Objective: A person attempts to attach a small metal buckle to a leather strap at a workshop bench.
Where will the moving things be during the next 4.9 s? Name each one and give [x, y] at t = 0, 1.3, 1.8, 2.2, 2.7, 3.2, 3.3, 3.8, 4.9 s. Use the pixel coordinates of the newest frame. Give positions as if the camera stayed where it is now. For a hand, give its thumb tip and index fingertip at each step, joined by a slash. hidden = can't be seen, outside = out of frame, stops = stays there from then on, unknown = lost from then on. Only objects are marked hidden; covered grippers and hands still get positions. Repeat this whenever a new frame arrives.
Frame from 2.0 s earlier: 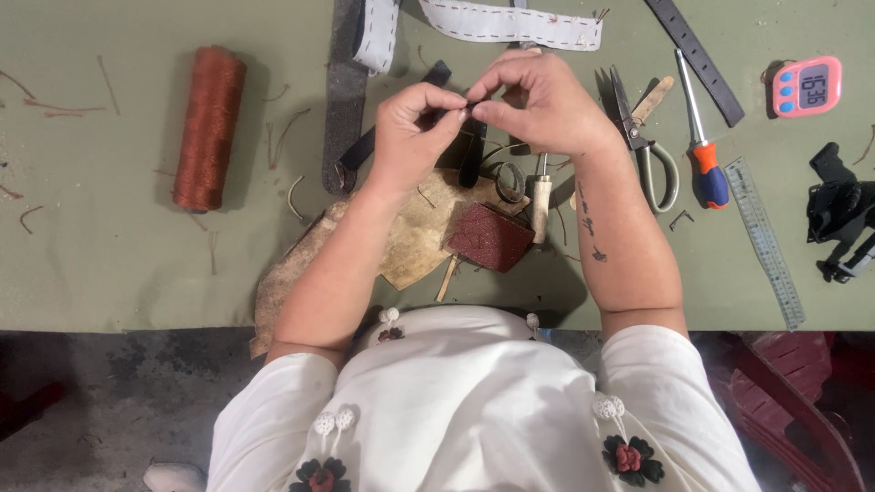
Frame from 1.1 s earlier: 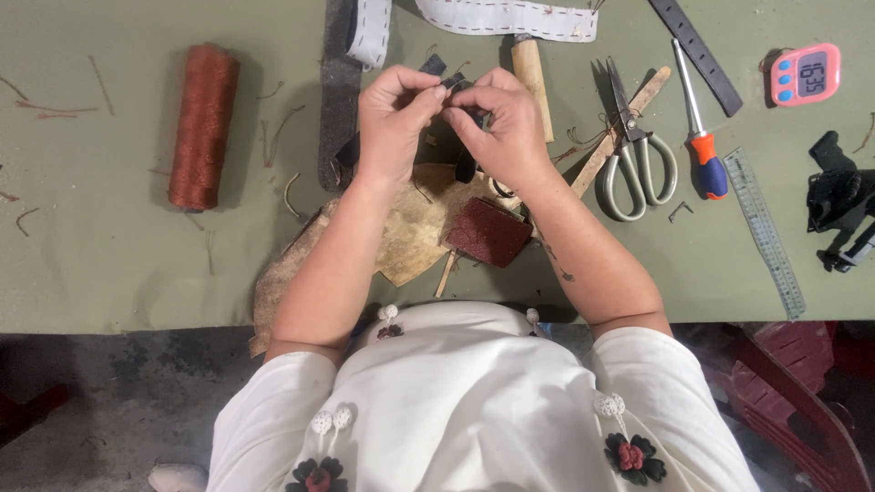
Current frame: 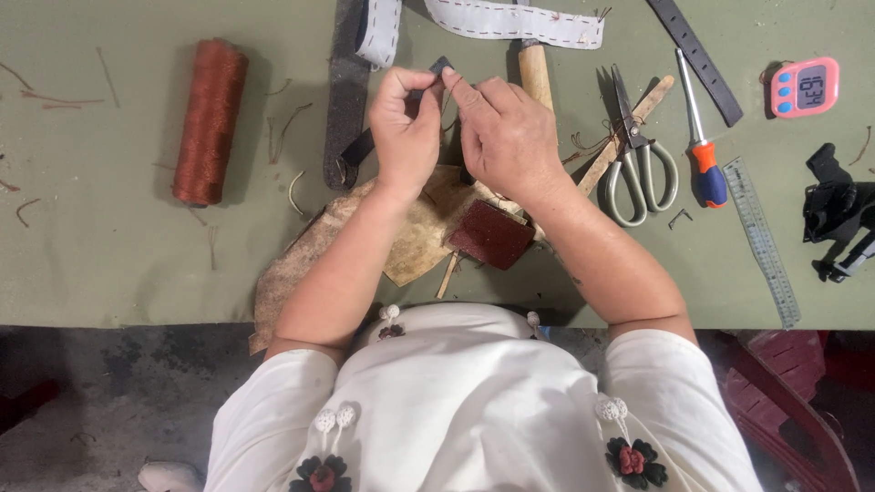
small black leather loop with thread: [443, 82] [456, 84] [454, 82] [457, 79] [452, 74] [444, 72] [444, 73] [446, 78] [466, 99]
left hand: [436, 88]/[435, 84] [449, 90]/[444, 88] [446, 89]/[441, 89] [448, 89]/[443, 86] [439, 84]/[434, 82] [435, 81]/[425, 90] [435, 79]/[428, 88] [437, 85]/[433, 85] [460, 102]/[451, 99]
right hand: [474, 107]/[449, 70] [458, 128]/[464, 126] [477, 116]/[487, 117] [458, 111]/[457, 92] [457, 123]/[441, 113] [468, 109]/[428, 77] [463, 109]/[428, 72] [460, 103]/[472, 113] [460, 151]/[471, 155]

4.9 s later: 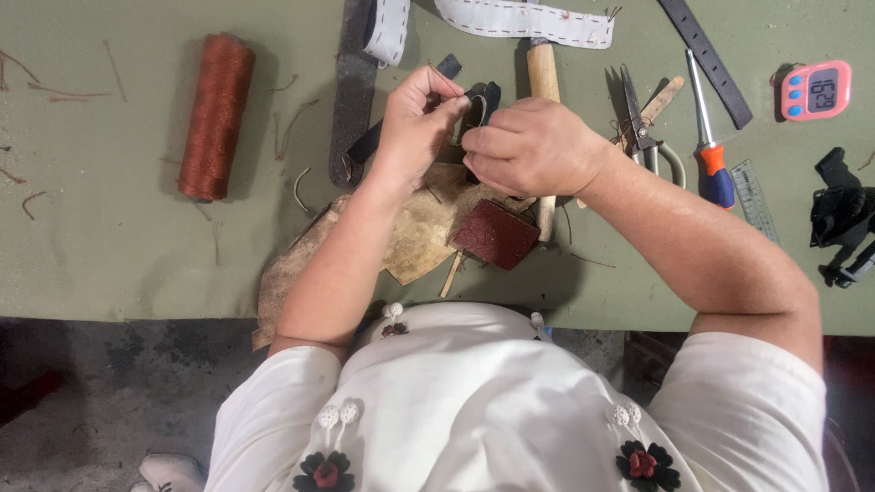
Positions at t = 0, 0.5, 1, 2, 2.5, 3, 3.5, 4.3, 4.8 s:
small black leather loop with thread: [473, 98] [466, 91] [450, 74] [452, 76] [456, 79] [452, 77] [451, 75] [452, 72] [470, 97]
left hand: [467, 102]/[458, 98] [459, 95]/[450, 93] [437, 81]/[433, 77] [440, 87]/[438, 91] [448, 89]/[441, 87] [445, 85]/[436, 82] [444, 85]/[435, 83] [446, 83]/[436, 77] [472, 110]/[458, 108]
right hand: [467, 152]/[478, 156] [479, 123]/[487, 141] [448, 129]/[454, 141] [461, 99]/[448, 85] [453, 99]/[447, 101] [454, 101]/[454, 111] [457, 103]/[458, 121] [477, 131]/[482, 139] [480, 144]/[497, 152]

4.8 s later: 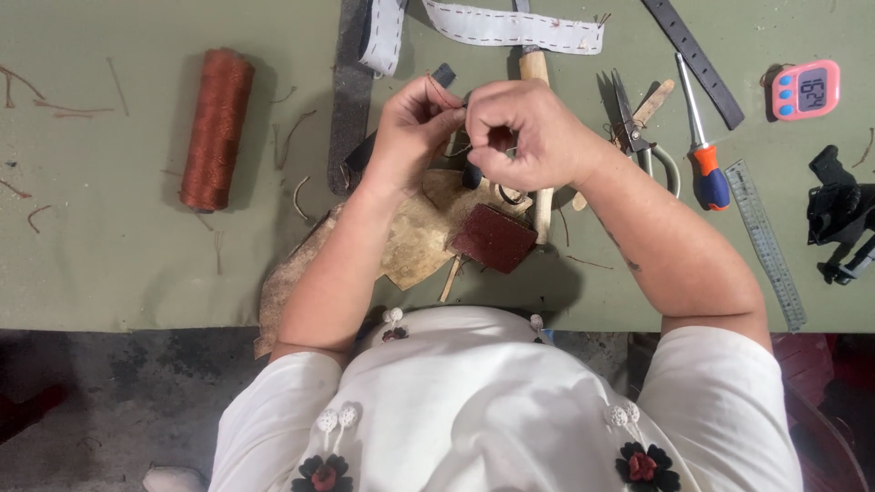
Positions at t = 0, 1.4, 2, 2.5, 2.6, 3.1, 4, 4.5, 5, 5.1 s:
small black leather loop with thread: [463, 102] [455, 91] [457, 93] [463, 95] [462, 95] [444, 106] [444, 119] [447, 123] stops
left hand: [467, 115]/[452, 114] [444, 98]/[444, 105] [446, 99]/[445, 103] [450, 102]/[453, 102] [451, 101]/[452, 99] [457, 106]/[453, 90] [466, 116]/[450, 52] [462, 123]/[440, 45] [460, 124]/[455, 57] [458, 126]/[458, 59]
right hand: [474, 148]/[491, 155] [449, 115]/[440, 115] [451, 115]/[447, 119] [468, 108]/[472, 112] [471, 106]/[471, 110] [470, 106]/[463, 96] [470, 106]/[462, 97] [471, 116]/[455, 105] [464, 111]/[458, 107] [469, 109]/[463, 109]

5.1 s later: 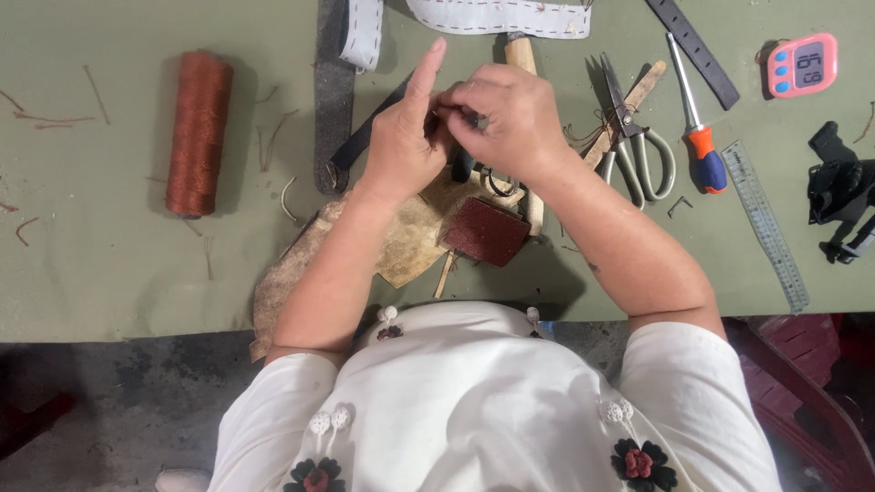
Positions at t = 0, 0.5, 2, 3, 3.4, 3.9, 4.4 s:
left hand: [443, 119]/[437, 51] [451, 113]/[435, 89] [450, 107]/[441, 86] [451, 112]/[441, 78] [452, 110]/[440, 79] [446, 108]/[427, 49] [439, 106]/[425, 57]
right hand: [452, 102]/[445, 102] [455, 97]/[452, 103] [487, 99]/[497, 111] [476, 100]/[476, 109] [466, 107]/[455, 97] [467, 97]/[433, 103] [465, 88]/[450, 107]

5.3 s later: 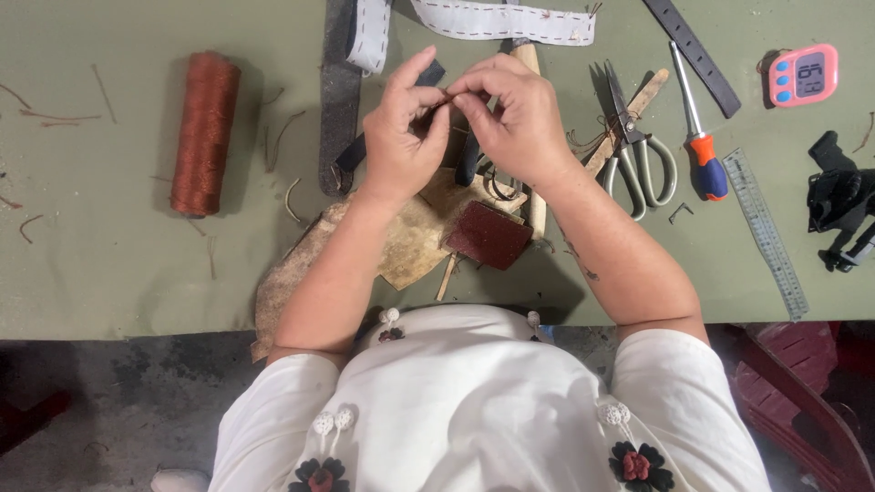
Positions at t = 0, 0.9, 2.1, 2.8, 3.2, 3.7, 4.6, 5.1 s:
small black leather loop with thread: [432, 112] [444, 89] [447, 106] [437, 117] [435, 118] [435, 111] stops
left hand: [449, 106]/[438, 76] [437, 94]/[393, 35] [456, 109]/[427, 46] [457, 116]/[442, 57] [453, 121]/[429, 52] [450, 112]/[425, 40] [445, 113]/[437, 52] [445, 110]/[422, 55]
right hand: [457, 97]/[452, 95] [480, 101]/[486, 95] [480, 95]/[479, 109] [457, 108]/[450, 99] [454, 99]/[458, 105] [465, 93]/[460, 101] [455, 100]/[459, 102] [450, 91]/[447, 101]

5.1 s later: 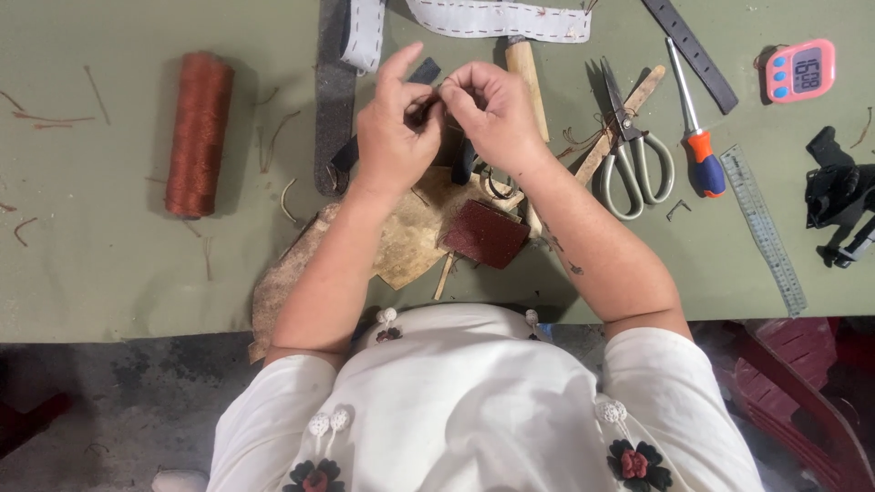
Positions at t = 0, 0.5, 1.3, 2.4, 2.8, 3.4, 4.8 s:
small black leather loop with thread: [424, 107] [427, 107] [429, 104] [456, 100] [459, 102] stops
left hand: [440, 107]/[416, 51] [446, 109]/[425, 47] [438, 98]/[443, 88] [453, 108]/[459, 115] [455, 112]/[459, 116] [452, 124]/[458, 126] [456, 122]/[461, 87]
right hand: [445, 87]/[442, 98] [454, 92]/[447, 102] [455, 87]/[445, 80] [475, 100]/[462, 86] [473, 103]/[461, 90] [468, 108]/[465, 113] [464, 69]/[469, 70]

